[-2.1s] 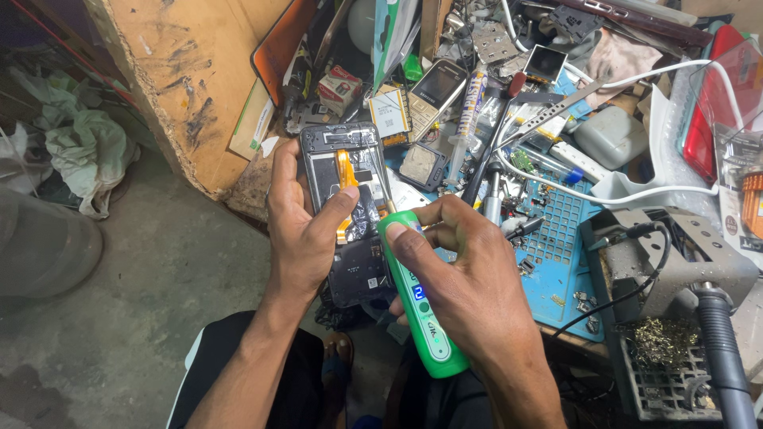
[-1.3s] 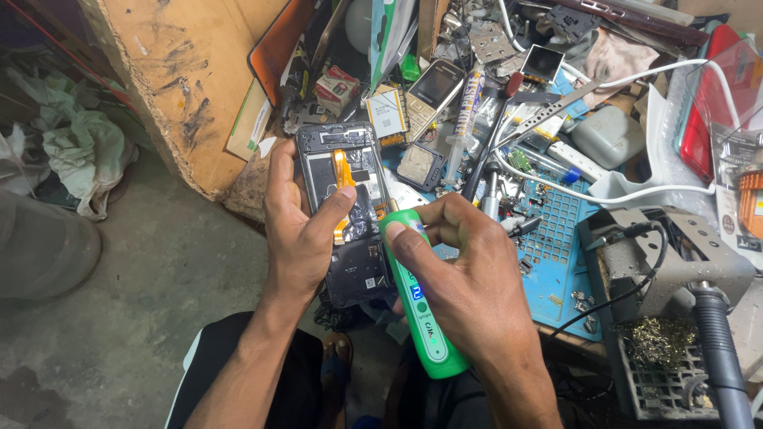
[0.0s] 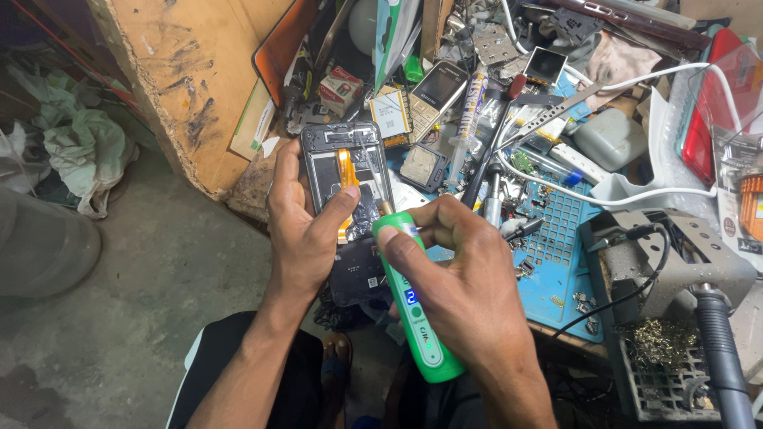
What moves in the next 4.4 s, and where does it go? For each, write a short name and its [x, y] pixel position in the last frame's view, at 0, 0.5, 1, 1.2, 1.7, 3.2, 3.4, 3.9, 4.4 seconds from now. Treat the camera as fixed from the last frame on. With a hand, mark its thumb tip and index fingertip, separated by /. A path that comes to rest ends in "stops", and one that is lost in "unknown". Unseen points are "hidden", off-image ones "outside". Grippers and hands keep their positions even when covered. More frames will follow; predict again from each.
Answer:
green electric glue-removal tool: [411, 297] [398, 304] [390, 308] [394, 306] [381, 311] [378, 312] [378, 313] [379, 313] [383, 309]
right hand: [385, 232]/[399, 233] [371, 242]/[384, 241] [363, 246]/[374, 237] [366, 243]/[378, 243] [354, 246]/[367, 244] [355, 247]/[370, 248] [353, 245]/[369, 246] [354, 247]/[370, 243] [360, 243]/[381, 239]

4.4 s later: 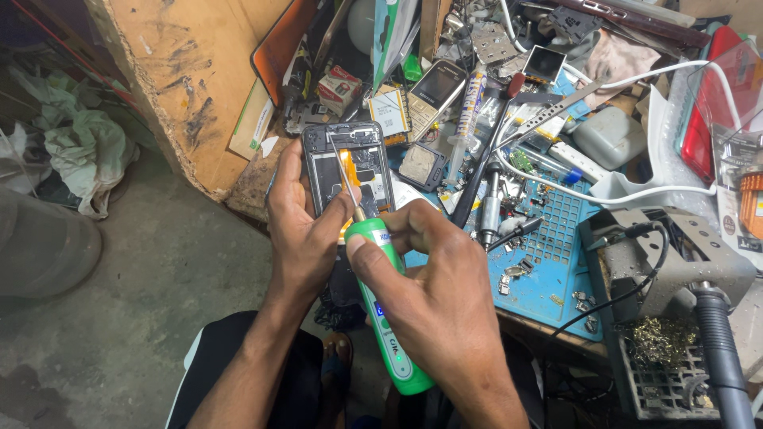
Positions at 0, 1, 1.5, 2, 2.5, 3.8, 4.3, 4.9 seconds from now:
green electric glue-removal tool: [381, 307] [398, 302] [403, 301] [401, 301] [414, 298] stops
right hand: [359, 242]/[380, 238] [380, 240]/[400, 236] [383, 235]/[402, 234] [383, 239]/[404, 235] [397, 237]/[413, 226] [390, 226]/[408, 229] stops

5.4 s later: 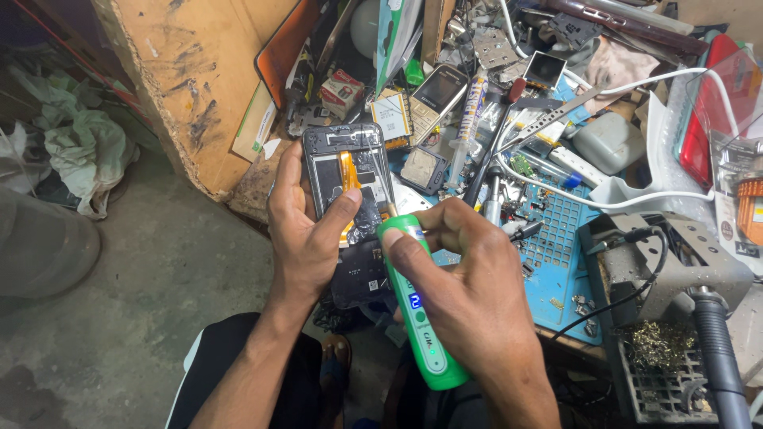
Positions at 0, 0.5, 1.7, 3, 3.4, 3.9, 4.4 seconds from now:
green electric glue-removal tool: [415, 302] [391, 311] [383, 314] [387, 314] stops
right hand: [389, 235]/[401, 238] [365, 240]/[376, 242] [352, 242]/[364, 238] [359, 244]/[374, 242] stops

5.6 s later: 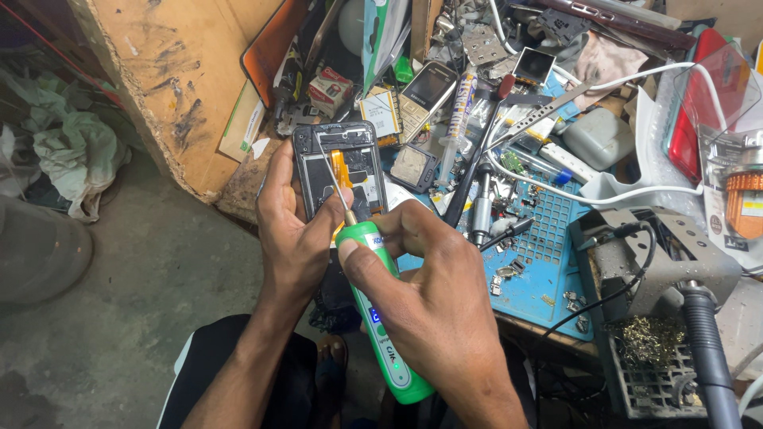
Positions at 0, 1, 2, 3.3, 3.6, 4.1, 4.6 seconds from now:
green electric glue-removal tool: [376, 315] [376, 317] [385, 312] [400, 307] [397, 308] [408, 304] [400, 306]
right hand: [349, 247]/[366, 240] [348, 249]/[366, 244] [359, 248]/[378, 245] [375, 241]/[392, 242] [371, 242]/[389, 241] [380, 236]/[395, 232] [375, 240]/[390, 238]

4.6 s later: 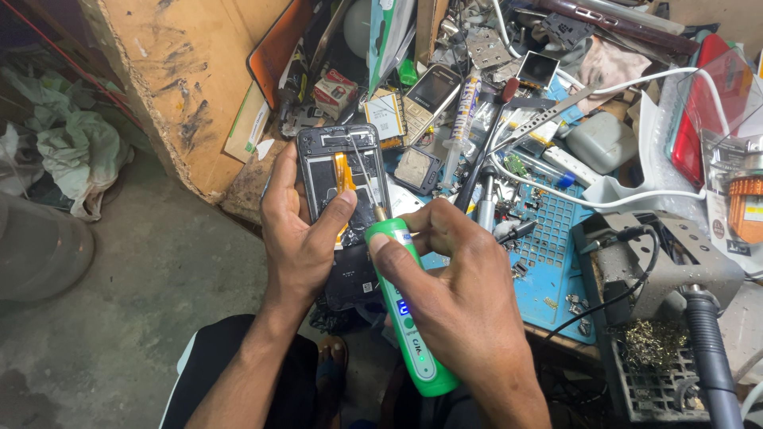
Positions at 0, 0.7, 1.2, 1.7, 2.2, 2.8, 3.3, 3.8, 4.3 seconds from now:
right hand: [381, 241]/[395, 240] [373, 242]/[391, 241] [370, 243]/[388, 242] [370, 246]/[391, 238] [373, 249]/[391, 240] [376, 242]/[393, 240] [367, 250]/[382, 248] [366, 245]/[379, 246] [371, 246]/[384, 247]

